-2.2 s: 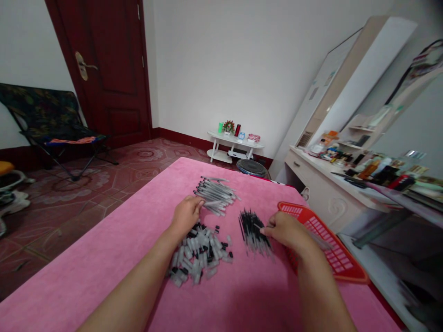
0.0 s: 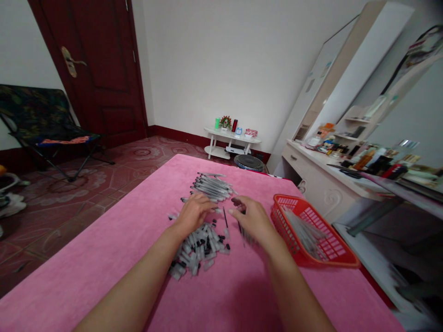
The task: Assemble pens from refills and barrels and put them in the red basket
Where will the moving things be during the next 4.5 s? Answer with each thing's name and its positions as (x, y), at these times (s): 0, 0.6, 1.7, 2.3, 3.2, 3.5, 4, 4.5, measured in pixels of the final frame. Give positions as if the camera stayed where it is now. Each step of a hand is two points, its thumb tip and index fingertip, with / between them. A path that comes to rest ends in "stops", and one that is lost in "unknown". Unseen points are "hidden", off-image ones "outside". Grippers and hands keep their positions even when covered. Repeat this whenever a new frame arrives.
translucent pen barrel: (213, 209) (217, 213) (206, 200) (207, 199) (207, 202) (207, 202) (207, 204) (207, 205)
left hand: (211, 209)/(219, 208) (211, 213)/(220, 213) (198, 189)/(194, 188) (201, 191)/(196, 190) (201, 192)/(196, 191) (202, 192)/(197, 191) (205, 193)/(200, 193) (199, 189)/(192, 192)
right hand: (231, 210)/(230, 202) (220, 211)/(225, 224) (216, 205)/(217, 217) (220, 208)/(220, 215) (218, 209)/(218, 216) (217, 210)/(218, 218) (218, 220)/(222, 223) (213, 230)/(217, 227)

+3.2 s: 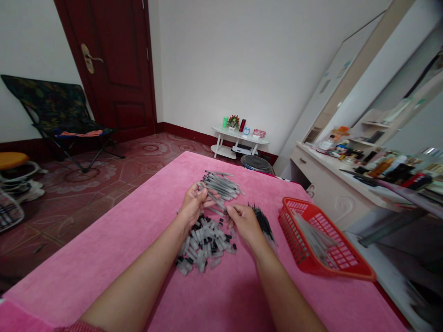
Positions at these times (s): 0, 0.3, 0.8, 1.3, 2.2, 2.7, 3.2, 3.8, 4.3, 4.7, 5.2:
translucent pen barrel: (216, 200) (216, 200) (216, 203) (215, 204) (227, 202) (288, 198) (301, 215) (258, 225) (257, 226) (298, 212) hidden
translucent pen barrel: hidden hidden hidden hidden hidden hidden hidden hidden (223, 196) (238, 208) (222, 225)
left hand: (211, 190)/(206, 189) (212, 190)/(206, 189) (214, 192)/(209, 191) (208, 187)/(201, 190) (221, 191)/(217, 192) (216, 201)/(218, 199) (207, 211)/(212, 208) (211, 203)/(217, 201) (217, 198)/(225, 195) (228, 211)/(237, 208) (216, 233)/(227, 228)
right hand: (227, 208)/(226, 215) (226, 209)/(226, 217) (225, 219)/(230, 222) (221, 229)/(224, 226) (239, 211)/(242, 206) (291, 207)/(290, 204) (307, 216)/(308, 216) (283, 211)/(277, 208) (259, 226)/(257, 218) (293, 217)/(288, 208) (273, 224)/(270, 218)

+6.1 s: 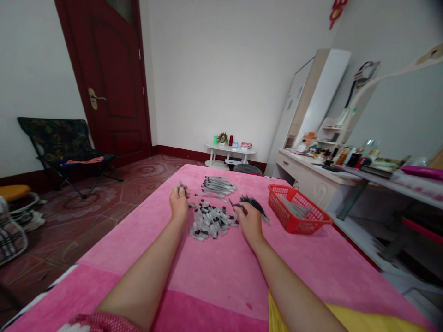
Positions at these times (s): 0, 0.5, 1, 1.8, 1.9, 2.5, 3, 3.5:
translucent pen barrel: (181, 188) (213, 199) (216, 202) (215, 203) (216, 203) stops
left hand: (184, 188)/(188, 189) (212, 194)/(210, 193) stops
right hand: (238, 208)/(235, 206) (232, 207)/(228, 211) (230, 210)/(230, 210) (231, 209)/(229, 212) (230, 210)/(229, 210) (231, 211)/(230, 212) (234, 212)/(233, 213) (234, 214)/(233, 216)

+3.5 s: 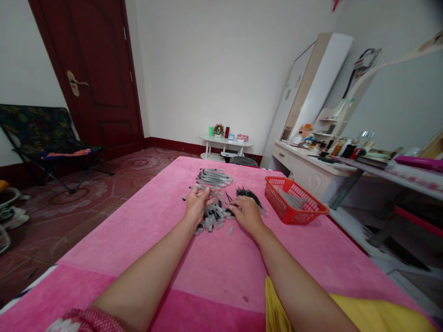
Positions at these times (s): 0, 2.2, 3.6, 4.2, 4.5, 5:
right hand: (230, 206)/(229, 208) (219, 193)/(214, 187) (212, 196)/(213, 197) (214, 191)/(215, 202) (216, 198)/(215, 203) (211, 191)/(209, 200)

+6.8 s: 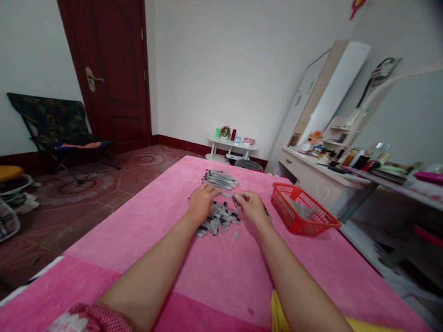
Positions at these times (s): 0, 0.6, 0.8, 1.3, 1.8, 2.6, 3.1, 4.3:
translucent pen barrel: (224, 195) (224, 195) (224, 195) (224, 196) (225, 196) (224, 196) (260, 198) (297, 185)
left hand: (212, 196)/(222, 193) (212, 197)/(221, 193) (211, 198)/(221, 194) (211, 198)/(221, 194) (211, 198)/(220, 195) (211, 197)/(220, 195) (204, 196)/(212, 192) (190, 188)/(190, 186)
right hand: (235, 195)/(235, 201) (233, 197)/(233, 199) (233, 199)/(233, 199) (233, 198)/(233, 201) (234, 201)/(234, 202) (233, 202)/(232, 204) (259, 203)/(259, 205) (295, 188)/(298, 189)

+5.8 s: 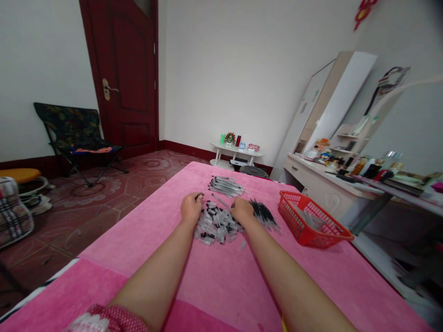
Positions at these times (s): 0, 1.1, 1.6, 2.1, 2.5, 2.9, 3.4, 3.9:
left hand: (201, 196)/(204, 195) (223, 193)/(222, 194) (219, 197)/(221, 193) (221, 204)/(226, 203) stops
right hand: (235, 210)/(232, 207) (228, 212)/(229, 215) (235, 205)/(233, 204) (241, 204)/(243, 212) (243, 206)/(243, 211) (240, 207)/(240, 209) stops

